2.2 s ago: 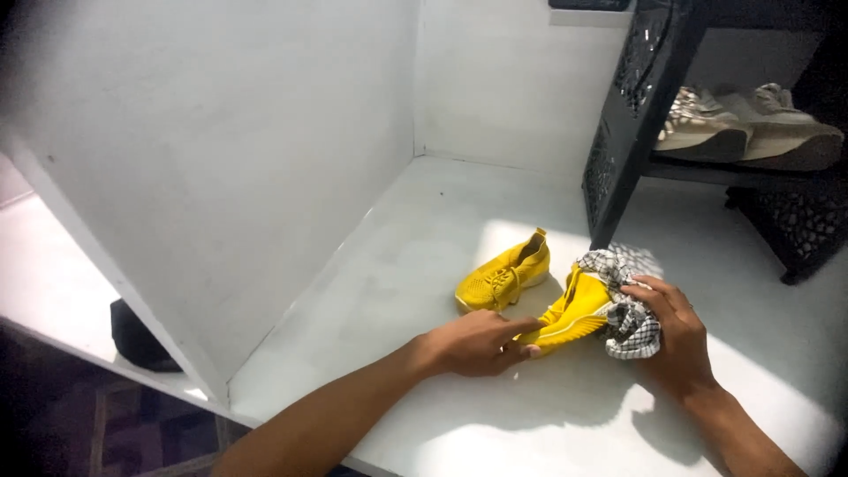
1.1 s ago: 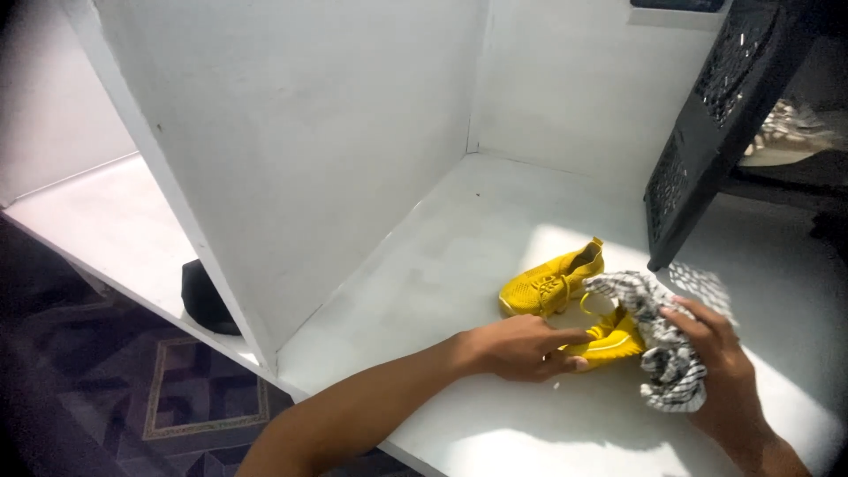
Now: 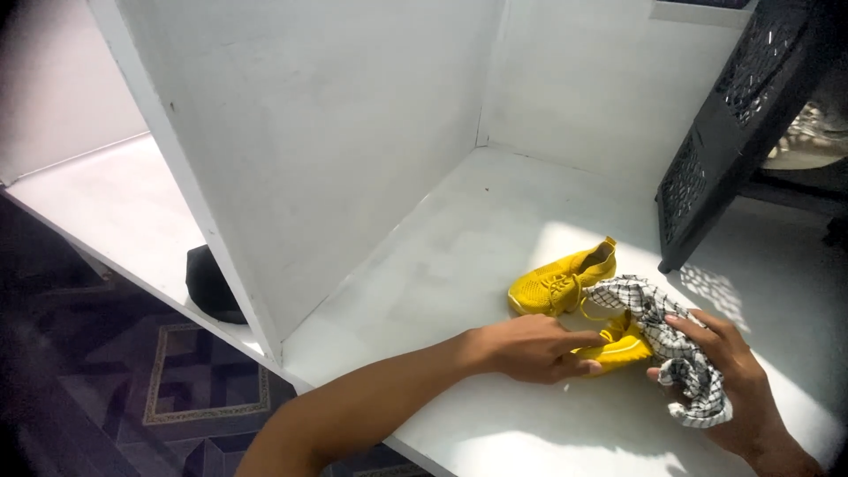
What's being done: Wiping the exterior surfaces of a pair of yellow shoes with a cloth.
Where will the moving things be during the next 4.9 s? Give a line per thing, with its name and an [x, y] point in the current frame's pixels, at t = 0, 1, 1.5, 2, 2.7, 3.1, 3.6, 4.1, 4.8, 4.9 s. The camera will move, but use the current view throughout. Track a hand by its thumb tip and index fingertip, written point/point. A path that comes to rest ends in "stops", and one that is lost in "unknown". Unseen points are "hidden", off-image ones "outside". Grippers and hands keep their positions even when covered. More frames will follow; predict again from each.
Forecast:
yellow knit sneaker: [617, 347] [621, 346] [622, 347] [644, 342] [637, 345] [616, 357] [632, 352] [636, 350] [605, 357] [626, 352]
black-and-white checkered cloth: [673, 342] [678, 343] [677, 349] [700, 317] [687, 320] [647, 347] [687, 345] [692, 326] [646, 340] [685, 326]
left hand: [597, 371]/[605, 346] [597, 377]/[609, 349] [599, 378]/[612, 350] [597, 378]/[610, 356] [593, 378]/[601, 353] [591, 385]/[604, 365] [593, 377]/[602, 358] [589, 378]/[596, 353] [584, 381]/[587, 351] [584, 387]/[596, 346]
right hand: [653, 383]/[671, 318] [663, 374]/[670, 332] [670, 370]/[682, 328] [712, 333]/[726, 308] [688, 328]/[705, 307] [637, 349]/[654, 321] [663, 349]/[685, 320] [710, 351]/[720, 308] [639, 351]/[655, 320] [687, 338]/[705, 308]

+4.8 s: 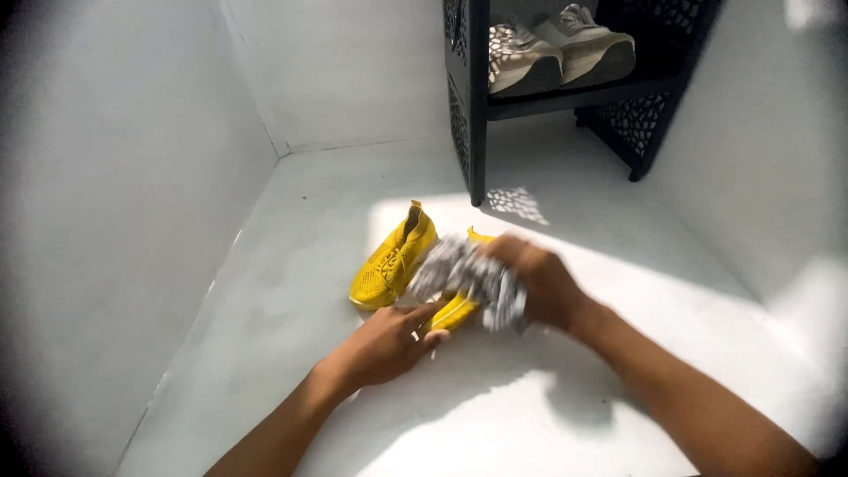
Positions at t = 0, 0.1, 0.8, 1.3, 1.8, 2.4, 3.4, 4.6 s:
yellow knit sneaker: [456, 307] [467, 296] [457, 308] [460, 305] [462, 305] [470, 298] [462, 312] [484, 309]
black-and-white checkered cloth: [477, 278] [504, 249] [489, 282] [497, 270] [488, 274] [500, 258] [483, 275] [503, 256]
left hand: [445, 338]/[443, 307] [444, 345]/[445, 301] [442, 350]/[451, 302] [444, 353]/[453, 306] [445, 354]/[458, 308] [444, 354]/[456, 308] [445, 358]/[460, 316] [452, 361]/[467, 322]
right hand: [477, 289]/[476, 259] [510, 258]/[510, 229] [480, 292]/[477, 260] [487, 282]/[488, 252] [479, 291]/[478, 255] [502, 269]/[498, 234] [482, 286]/[476, 251] [499, 265]/[497, 235]

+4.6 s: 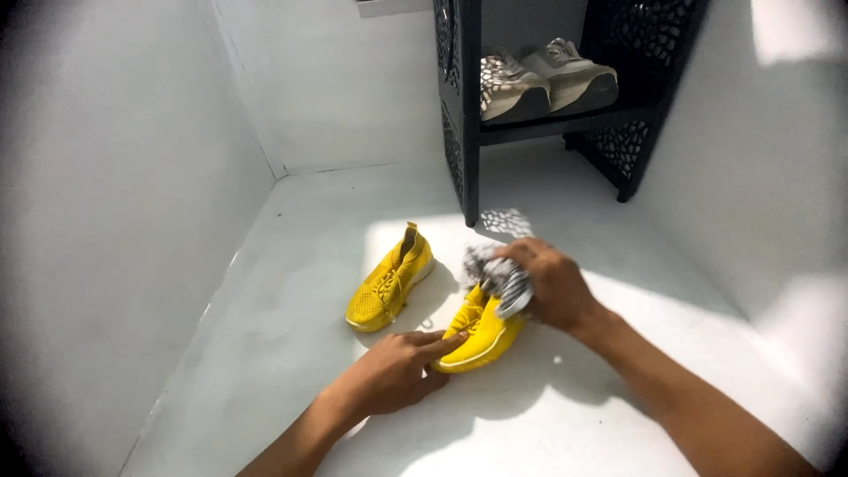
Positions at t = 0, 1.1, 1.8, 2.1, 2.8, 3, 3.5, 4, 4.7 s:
yellow knit sneaker: [482, 329] [483, 323] [482, 306] [450, 326] [470, 337] [461, 354] [485, 325] [502, 289] [471, 315]
black-and-white checkered cloth: [501, 277] [497, 272] [515, 259] [470, 314] [487, 291] [471, 321] [509, 273] [462, 327] [503, 293]
left hand: [451, 381]/[466, 342] [452, 371]/[465, 329] [446, 355]/[457, 320] [440, 350]/[445, 329] [448, 384]/[458, 334] [450, 384]/[459, 337] [451, 369]/[465, 326] [443, 358]/[453, 343] [458, 364]/[456, 327]
right hand: [497, 286]/[495, 256] [504, 288]/[508, 246] [520, 266]/[525, 244] [467, 319]/[466, 293] [488, 299]/[486, 264] [468, 336]/[462, 299] [506, 283]/[503, 253] [466, 345]/[449, 314] [501, 350]/[512, 276]

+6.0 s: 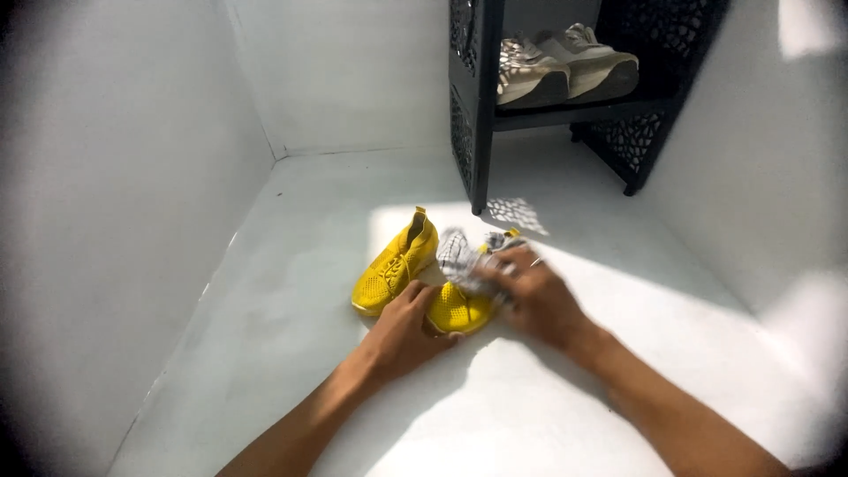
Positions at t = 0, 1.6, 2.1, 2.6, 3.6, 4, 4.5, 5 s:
yellow knit sneaker: [469, 299] [480, 311] [480, 311] [480, 311] [492, 303] [484, 303] [533, 276] [521, 296]
black-and-white checkered cloth: [470, 265] [478, 287] [484, 288] [490, 273] [499, 249] [476, 267] [477, 286] [557, 259]
right hand: [489, 295]/[473, 270] [497, 327]/[485, 286] [509, 320]/[496, 284] [511, 298]/[495, 264] [515, 279]/[509, 248] [496, 286]/[488, 262] [482, 321]/[470, 288] [564, 244]/[556, 229]

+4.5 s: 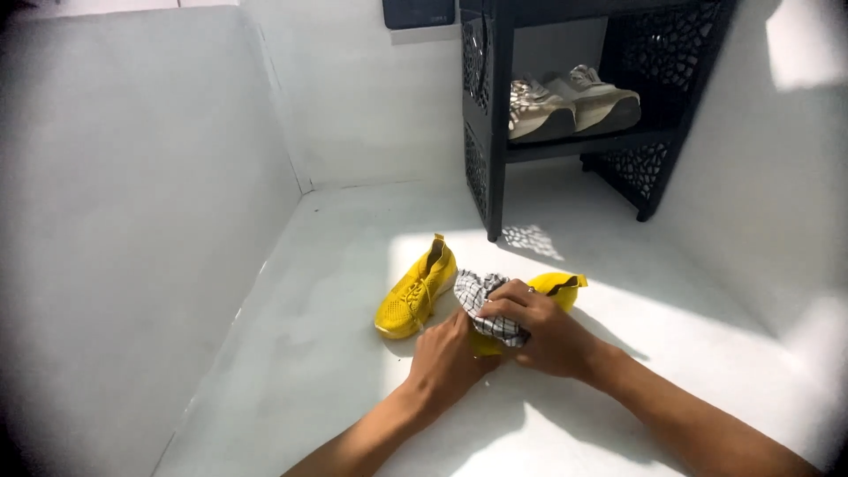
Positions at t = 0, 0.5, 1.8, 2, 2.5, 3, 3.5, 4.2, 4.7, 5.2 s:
yellow knit sneaker: [543, 297] [532, 316] [478, 312] [507, 303] [517, 288] [498, 314] [520, 282] [525, 287] [508, 309] [504, 313]
black-and-white checkered cloth: [489, 306] [567, 280] [501, 299] [487, 307] [481, 318] [532, 276] [492, 324] [484, 323] [556, 286] [535, 269]
left hand: [499, 359]/[476, 313] [495, 362]/[494, 302] [494, 357]/[455, 333] [492, 361]/[456, 330] [494, 365]/[461, 319] [497, 370]/[461, 302] [488, 365]/[464, 318] [485, 368]/[465, 321] [496, 370]/[467, 310] [493, 371]/[465, 308]
right hand: [495, 341]/[482, 308] [574, 265]/[565, 251] [507, 315]/[514, 280] [506, 327]/[496, 287] [498, 343]/[486, 300] [542, 295]/[548, 254] [504, 332]/[494, 291] [504, 342]/[497, 311] [576, 285]/[565, 254] [546, 289]/[537, 252]

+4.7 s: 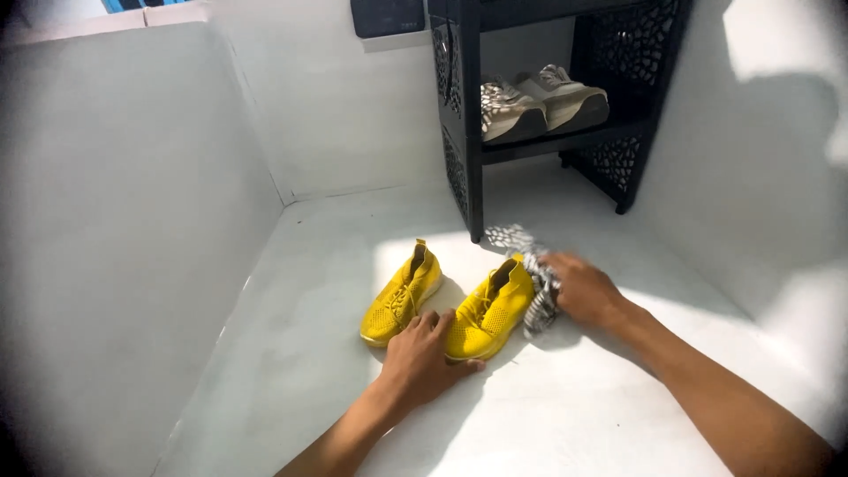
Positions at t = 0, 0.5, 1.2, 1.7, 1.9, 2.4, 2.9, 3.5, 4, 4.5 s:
yellow knit sneaker: [490, 310] [486, 315] [493, 297] [486, 317] [493, 286] [487, 319] [494, 289] [475, 323] [485, 310] [485, 299]
black-and-white checkered cloth: [538, 285] [515, 269] [459, 342] [515, 262] [472, 318] [516, 270] [471, 332] [491, 299] [529, 276] [482, 314]
right hand: [557, 282]/[544, 253] [528, 288]/[517, 252] [476, 370]/[454, 342] [535, 290]/[528, 266] [490, 336]/[481, 321] [521, 301]/[506, 267] [496, 366]/[465, 317] [517, 330]/[500, 285] [540, 295]/[527, 256] [501, 344]/[479, 309]

